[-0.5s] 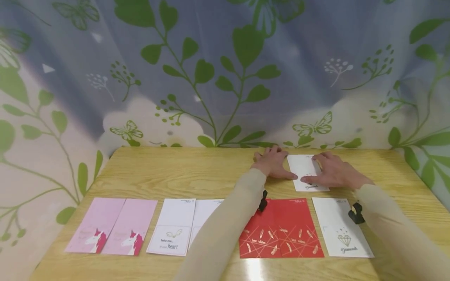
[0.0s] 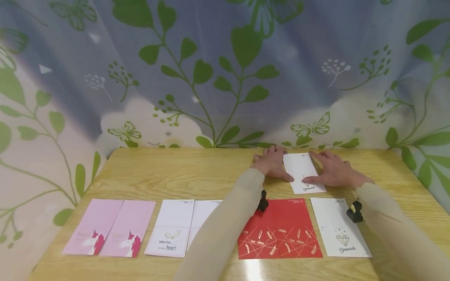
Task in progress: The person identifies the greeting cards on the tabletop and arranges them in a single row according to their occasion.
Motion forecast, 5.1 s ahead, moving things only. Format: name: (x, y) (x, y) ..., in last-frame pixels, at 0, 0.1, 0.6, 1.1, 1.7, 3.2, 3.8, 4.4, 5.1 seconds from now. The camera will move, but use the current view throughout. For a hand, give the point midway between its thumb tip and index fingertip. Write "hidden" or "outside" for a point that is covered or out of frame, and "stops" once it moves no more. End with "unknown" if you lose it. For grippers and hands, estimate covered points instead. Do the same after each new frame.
white greeting card with gold diamond: (304, 173) (304, 172) (306, 171) (312, 165) (321, 172) (356, 216) (375, 228) (382, 225) (380, 227)
left hand: (287, 163) (287, 162) (290, 156) (293, 151) (300, 157) (326, 192) (327, 202) (323, 213) (324, 212)
right hand: (302, 164) (302, 164) (303, 161) (314, 148) (325, 154) (355, 190) (370, 202) (378, 199) (375, 206)

